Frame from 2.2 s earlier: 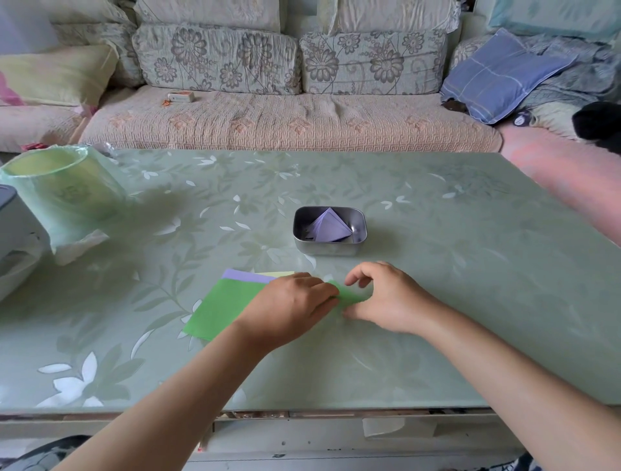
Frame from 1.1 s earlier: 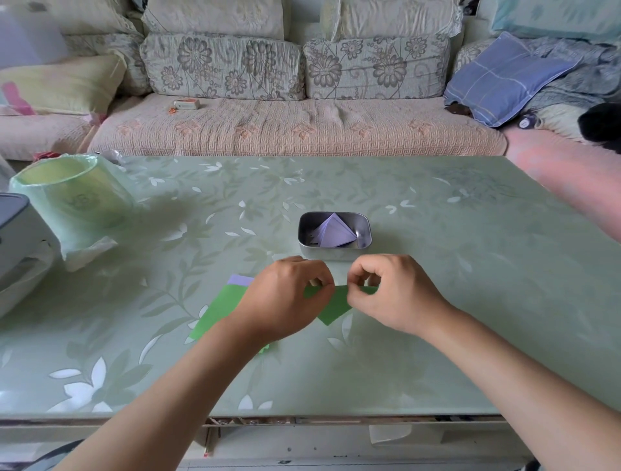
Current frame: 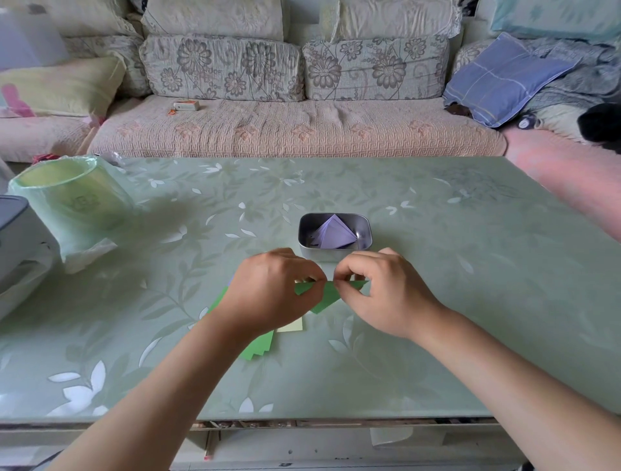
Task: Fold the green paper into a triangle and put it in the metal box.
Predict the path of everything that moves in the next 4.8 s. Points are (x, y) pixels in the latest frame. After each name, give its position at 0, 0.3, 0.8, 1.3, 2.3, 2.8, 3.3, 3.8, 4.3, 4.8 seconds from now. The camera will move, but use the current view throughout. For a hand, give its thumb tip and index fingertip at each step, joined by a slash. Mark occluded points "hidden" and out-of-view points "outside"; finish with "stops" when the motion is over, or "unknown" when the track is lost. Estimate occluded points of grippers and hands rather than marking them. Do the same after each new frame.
green paper sheet: (324, 295) (330, 292) (328, 293) (315, 292) (323, 278) (324, 272) (331, 272) (334, 278) (344, 289) (348, 300)
left hand: (320, 282)/(322, 285) (297, 279)/(301, 283) (318, 270)/(318, 264) (311, 275)/(313, 281) (317, 274)/(314, 274) (321, 284)/(329, 271) (330, 269)/(323, 276) (328, 268)/(327, 269) (332, 282)/(335, 261) (336, 299)/(340, 284)
right hand: (340, 282)/(342, 286) (352, 277)/(355, 283) (350, 278)/(351, 282) (363, 274)/(366, 282) (370, 291)/(331, 267) (341, 275)/(343, 279) (340, 273)/(345, 266) (340, 270)/(345, 280) (345, 279)/(348, 286) (343, 290)/(345, 297)

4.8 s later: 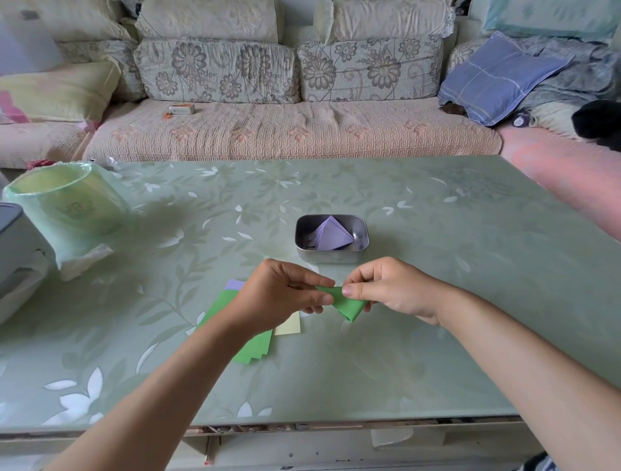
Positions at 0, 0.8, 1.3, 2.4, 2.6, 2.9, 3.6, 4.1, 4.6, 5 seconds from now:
green paper sheet: (345, 302) (347, 315) (340, 321) (350, 321) (351, 321) (352, 325) (352, 321) (349, 321) stops
left hand: (333, 301)/(336, 286) (333, 302)/(335, 297) (327, 307)/(331, 298) (345, 356)/(356, 330) (352, 354)/(359, 327) (362, 347)/(366, 317) (345, 352)/(355, 332) (340, 344)/(350, 331) (335, 327)/(340, 327) (336, 330)/(343, 331)
right hand: (340, 292)/(342, 298) (339, 301)/(346, 307) (336, 316)/(341, 300) (358, 318)/(356, 305) (366, 313)/(359, 304) (376, 303)/(365, 303) (370, 305)/(364, 303) (343, 326)/(356, 308) (347, 324)/(355, 307) (348, 324)/(355, 306)

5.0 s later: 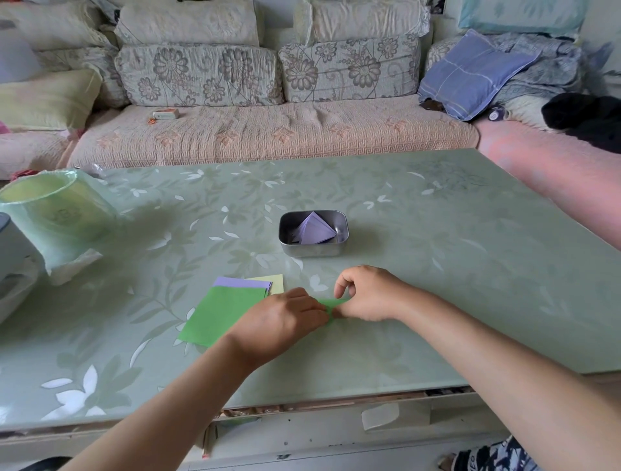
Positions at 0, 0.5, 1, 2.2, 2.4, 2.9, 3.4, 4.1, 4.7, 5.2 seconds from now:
green paper sheet: (329, 307) (329, 308) (325, 312) (319, 299) (318, 299) (294, 280) (301, 291) (308, 280) (317, 284) (326, 268)
left hand: (319, 318)/(325, 318) (306, 334)/(330, 325) (327, 330)/(327, 310) (312, 283)/(316, 289) (312, 282)/(314, 289) (282, 271)/(285, 276) (298, 276)/(304, 279) (279, 268)/(285, 272) (310, 271)/(310, 278) (299, 276)/(305, 282)
right hand: (330, 312)/(336, 295) (330, 311)/(336, 295) (331, 311)/(336, 297) (327, 283)/(328, 287) (325, 281)/(326, 285) (345, 270)/(347, 273) (314, 273)/(316, 279) (326, 266)/(327, 272) (315, 264)/(317, 268) (330, 247)/(333, 260)

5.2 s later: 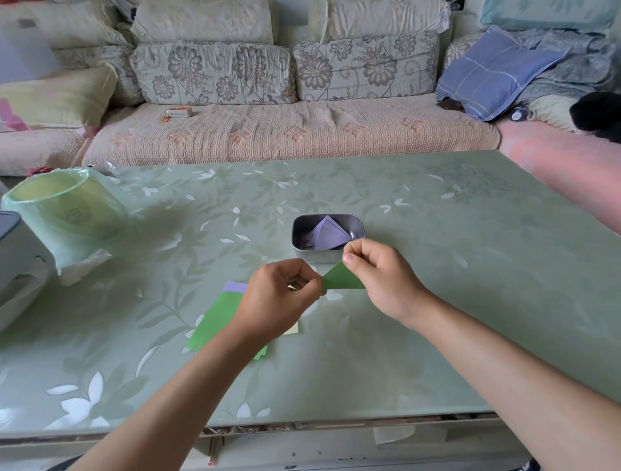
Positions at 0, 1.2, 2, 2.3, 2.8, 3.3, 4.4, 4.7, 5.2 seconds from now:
green paper sheet: (343, 278) (330, 288) (318, 265) (320, 258) (330, 229) (321, 242) (327, 241) stops
green paper sheet: (219, 318) (219, 318) (219, 318) (219, 318) (219, 318) (219, 318) (201, 327) (194, 327) (197, 318)
left hand: (313, 285)/(320, 292) (323, 276)/(324, 281) (303, 262)/(307, 266) (294, 261)/(298, 266) (296, 251)/(292, 230) (294, 256)/(293, 238) (245, 348)/(241, 273) (240, 343)/(241, 279) (231, 306)/(232, 278)
right hand: (347, 255)/(351, 269) (337, 275)/(339, 285) (325, 259)/(328, 262) (325, 259)/(325, 258) (341, 229)/(338, 228) (325, 242)/(337, 239) (246, 326)/(260, 285) (245, 331)/(257, 295) (259, 294)/(276, 302)

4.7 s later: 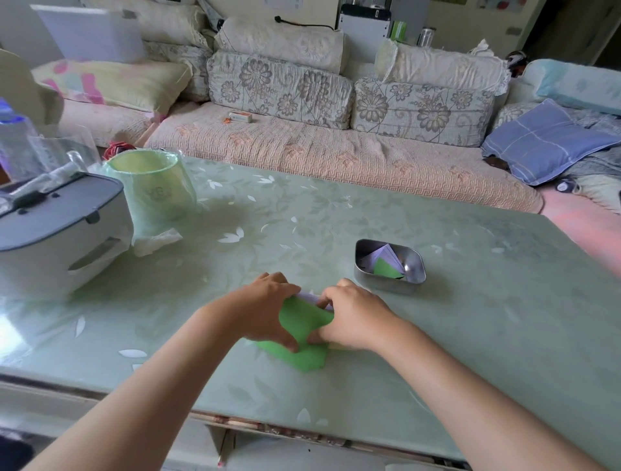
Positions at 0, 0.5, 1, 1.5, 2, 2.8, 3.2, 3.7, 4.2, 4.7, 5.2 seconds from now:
green paper sheet: (300, 323) (307, 315) (319, 302) (371, 291) (402, 288) (421, 304) (424, 307) (424, 307) (422, 304) (419, 315) (402, 329)
left hand: (298, 348)/(303, 287) (294, 310)/(299, 283) (305, 302)/(300, 262) (332, 277)/(333, 282) (352, 288)/(361, 290) (388, 306)/(390, 294) (392, 300)/(397, 294) (392, 297)/(404, 283) (386, 291)/(390, 276) (386, 300)/(388, 287) (373, 318)/(385, 310)
right hand: (306, 338)/(318, 305) (321, 305)/(339, 317) (335, 289)/(343, 303) (398, 302)/(376, 260) (382, 310)/(392, 309) (394, 306)/(402, 295) (395, 298)/(398, 299) (401, 298)/(388, 286) (401, 292)/(389, 282) (393, 301)/(395, 305) (388, 315)/(392, 324)

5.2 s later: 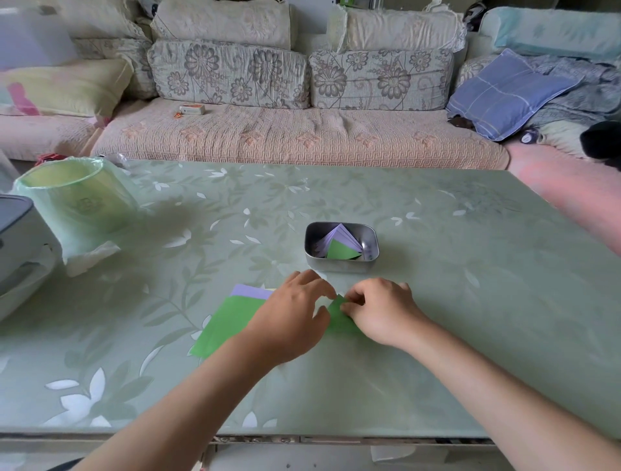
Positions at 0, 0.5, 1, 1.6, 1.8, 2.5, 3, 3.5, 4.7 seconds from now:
green paper sheet: (337, 317) (340, 318) (341, 321) (345, 322) (349, 321) (342, 313) (343, 323) (339, 323) (356, 324)
left hand: (321, 305)/(335, 295) (331, 330)/(342, 321) (339, 365)/(337, 333) (345, 342)/(343, 314) (351, 349)/(346, 320) (350, 365)/(354, 329) (338, 359)/(324, 348) (303, 353)/(288, 355) (353, 352)/(357, 335)
right hand: (341, 299)/(347, 307) (339, 301)/(337, 287) (342, 304)/(334, 305) (356, 311)/(334, 307) (370, 308)/(334, 304) (356, 331)/(346, 330) (366, 351)/(360, 350) (366, 348)/(355, 345) (406, 347)/(391, 342)

